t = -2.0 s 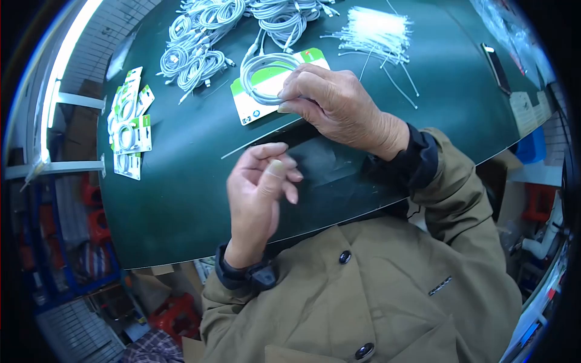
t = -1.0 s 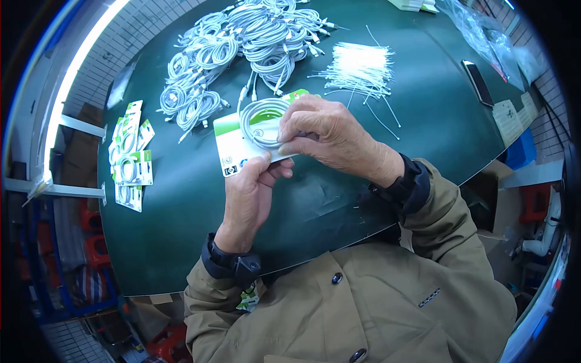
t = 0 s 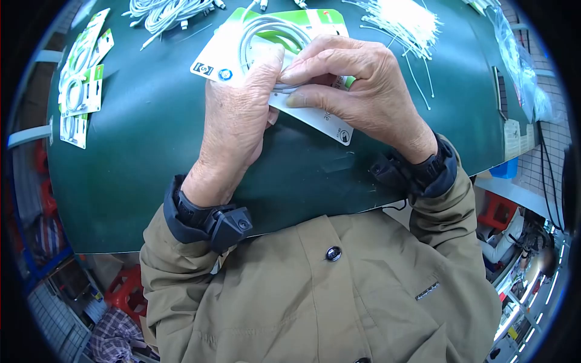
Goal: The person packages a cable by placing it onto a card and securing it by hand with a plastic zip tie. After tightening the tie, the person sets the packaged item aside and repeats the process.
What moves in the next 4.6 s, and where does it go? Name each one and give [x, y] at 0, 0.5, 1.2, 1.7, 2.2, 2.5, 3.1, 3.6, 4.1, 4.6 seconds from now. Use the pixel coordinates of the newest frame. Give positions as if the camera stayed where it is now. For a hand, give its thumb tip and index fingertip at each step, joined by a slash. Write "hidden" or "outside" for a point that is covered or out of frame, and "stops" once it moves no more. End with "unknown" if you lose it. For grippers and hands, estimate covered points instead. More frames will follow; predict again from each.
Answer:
coiled white USB cable: [275, 53] [277, 58] [275, 53] [267, 40] [227, 32] [223, 30] [226, 33] [371, 164] [417, 258] [429, 258]
green and white packaging card: [277, 80] [275, 86] [279, 77] [271, 57] [257, 44] [257, 43] [261, 46] [352, 140] [364, 187] [361, 194]
white plastic zip tie: [390, 42] [390, 42] [390, 42] [390, 42] [390, 42] [386, 51] [384, 27] [407, 14] [402, 68] [400, 111]
left hand: [275, 49]/[278, 48] [270, 42]/[280, 45] [279, 53]/[270, 44] [266, 47]/[260, 40] [229, 33]/[216, 21] [226, 34]/[213, 17] [231, 35]/[218, 25] [326, 144]/[354, 112] [319, 188]/[360, 159] [328, 197]/[369, 167]
right hand: [296, 102]/[287, 80] [289, 104]/[283, 87] [293, 97]/[290, 83] [292, 95]/[287, 73] [402, 22]/[400, 12] [394, 55]/[391, 41] [388, 21]/[392, 20] [402, 22]/[402, 15] [391, 72]/[392, 62] [399, 139]/[397, 112]

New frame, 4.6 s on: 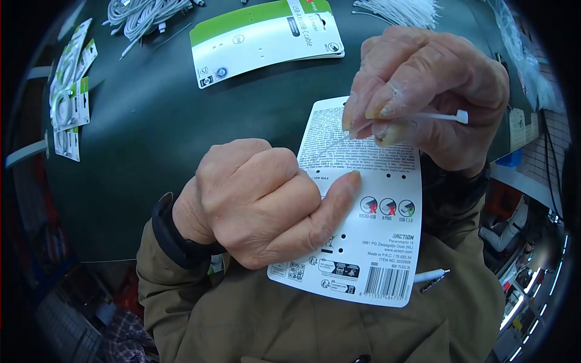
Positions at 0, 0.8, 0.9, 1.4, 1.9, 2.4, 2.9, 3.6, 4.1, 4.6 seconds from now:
coiled white USB cable: [425, 277] [427, 277] [426, 277] [426, 279] [426, 279] [422, 278] [404, 251] [229, 3] [230, 10] [236, 12]
green and white packaging card: [352, 204] [351, 204] [351, 204] [350, 206] [350, 206] [346, 207] [342, 182] [261, 9] [257, 16] [257, 16]
white plastic zip tie: [390, 121] [372, 117] [371, 114] [365, 102] [362, 104] [352, 151] [341, 100] [272, 80] [276, 85] [269, 108]
left hand: [317, 205]/[359, 178] [309, 200]/[355, 176] [308, 200]/[354, 176] [304, 200]/[350, 178] [302, 200]/[350, 177] [308, 195]/[339, 171] [311, 178]/[343, 133] [236, 7]/outside [239, 12]/[218, 6] [244, 23]/[218, 6]
right hand: [391, 153]/[387, 121] [372, 139]/[370, 107] [368, 137]/[366, 106] [365, 120]/[369, 92] [357, 119]/[364, 95] [346, 169]/[355, 153] [365, 34]/outside [307, 82]/[318, 48] [303, 72]/[299, 66] [289, 112]/[275, 104]

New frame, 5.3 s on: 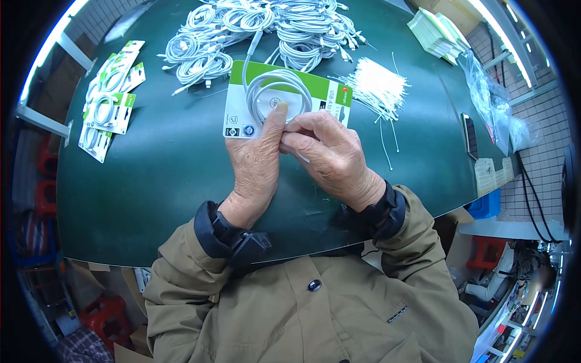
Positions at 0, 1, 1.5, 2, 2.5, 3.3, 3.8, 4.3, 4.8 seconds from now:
coiled white USB cable: [279, 98] [294, 105] [291, 95] [289, 95] [290, 94] [287, 100] [297, 101] stops
white plastic zip tie: [292, 149] [300, 139] [295, 148] [296, 160] [299, 165] [294, 158] [318, 110] [303, 121] [303, 144]
left hand: [283, 109]/[269, 92] [286, 117]/[274, 94] [284, 110]/[268, 85] [285, 111]/[268, 83] [285, 111]/[269, 85] [284, 116]/[267, 88] [295, 113]/[289, 98] [293, 115]/[286, 95] [290, 114]/[286, 98]
right hand: [292, 149]/[291, 142] [293, 141]/[299, 134] [298, 150]/[305, 147] [291, 157]/[305, 156] [285, 166]/[303, 160] [289, 159]/[299, 152] [302, 127]/[316, 118] [308, 132]/[300, 111] [313, 144]/[308, 132]

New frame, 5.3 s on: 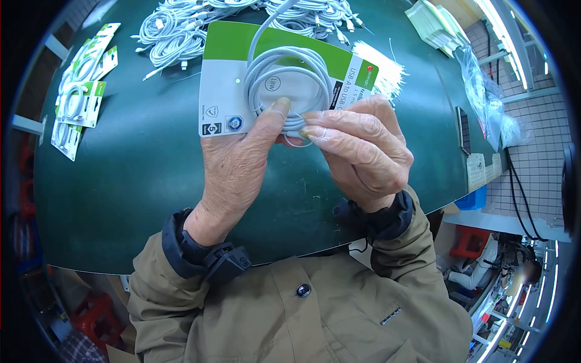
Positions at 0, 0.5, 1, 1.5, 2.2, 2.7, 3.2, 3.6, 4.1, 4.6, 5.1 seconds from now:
coiled white USB cable: [288, 87] [287, 87] [291, 90] [289, 89] [300, 102] [312, 116] [314, 117] [318, 121] [315, 114] [328, 130] [281, 90]
green and white packaging card: [284, 86] [284, 86] [287, 88] [289, 85] [314, 102] [324, 115] [325, 115] [326, 116] [320, 109] [325, 120] [293, 86]
white plastic zip tie: [298, 144] [296, 145] [294, 142] [291, 138] [291, 144] [296, 156] [297, 156] [299, 155] [306, 153] [312, 164] [281, 131]
left hand: [281, 110]/[266, 75] [279, 109]/[270, 78] [284, 112]/[275, 81] [282, 107]/[278, 87] [292, 120]/[289, 85] [305, 130]/[303, 97] [304, 132]/[302, 94] [305, 135]/[304, 98] [301, 131]/[298, 93] [314, 148]/[315, 122] [272, 108]/[276, 75]
right hand: [311, 137]/[310, 130] [308, 128]/[308, 122] [302, 129]/[302, 122] [301, 132]/[300, 122] [358, 94]/[345, 83] [331, 151]/[317, 126] [339, 154]/[328, 133] [342, 152]/[329, 127] [348, 136]/[321, 115] [333, 158]/[316, 126] [353, 79]/[347, 75]

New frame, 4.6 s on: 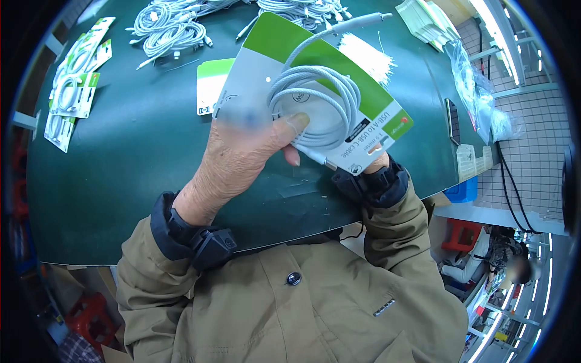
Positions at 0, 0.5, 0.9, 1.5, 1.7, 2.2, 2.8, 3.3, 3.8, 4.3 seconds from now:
coiled white USB cable: [314, 107] [269, 72] [264, 77] [295, 108] [299, 118] [297, 153] [303, 200] [288, 206] [264, 76] [263, 96]
green and white packaging card: [311, 98] [281, 67] [283, 73] [303, 98] [305, 104] [303, 141] [284, 157] [275, 154] [279, 78] [280, 101]
white plastic zip tie: [300, 143] [268, 110] [263, 113] [283, 111] [290, 110] [306, 109] [294, 104] [309, 106] [287, 116] [267, 126]
left hand: [301, 124]/[302, 101] [260, 86]/[265, 58] [253, 90]/[260, 65] [285, 114]/[288, 85] [289, 124]/[292, 89] [289, 148]/[296, 134] [301, 159]/[287, 137] [292, 139]/[274, 128] [256, 88]/[252, 76] [239, 68]/[206, 21]
right hand: [321, 139]/[304, 110] [339, 64]/[334, 61] [325, 90]/[320, 75] [332, 140]/[317, 97] [310, 121]/[293, 100] [302, 122]/[302, 130] [289, 117]/[292, 114] [294, 130]/[296, 121] [319, 80]/[311, 68] [311, 86]/[303, 68]

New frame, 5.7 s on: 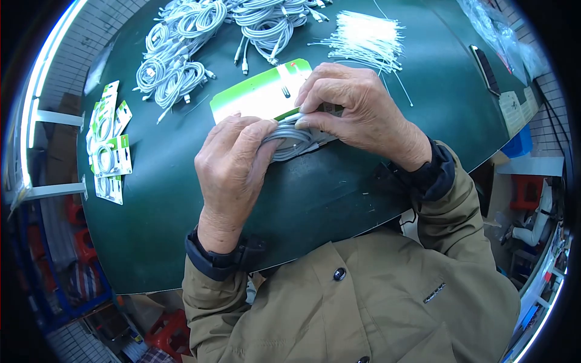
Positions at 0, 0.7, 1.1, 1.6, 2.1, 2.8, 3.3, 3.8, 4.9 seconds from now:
coiled white USB cable: [289, 142] [295, 140] [290, 144] [288, 149] [295, 152] [298, 149] [303, 148] [308, 149] [309, 151]
green and white packaging card: [295, 134] [304, 131] [307, 128] [302, 135] [310, 137] [311, 138] [318, 137] [323, 136] [323, 140]
white plastic zip tie: [386, 86] [386, 86] [386, 86] [364, 142] [385, 94] [293, 67] [298, 69] [308, 88] [297, 116]
left hand: [269, 138]/[268, 126] [262, 140]/[268, 133] [260, 141]/[263, 138] [262, 146]/[265, 141] [273, 148]/[274, 145] [278, 148]/[278, 143] [280, 149]/[284, 143] [284, 147]/[286, 145] [286, 153]/[286, 151]
right hand: [304, 120]/[313, 111] [303, 119]/[307, 105] [388, 60]/[396, 59] [375, 140]/[381, 137] [376, 85]/[370, 79] [300, 75]/[287, 68] [298, 72]/[300, 81] [300, 72]/[294, 73] [289, 99]/[286, 100]

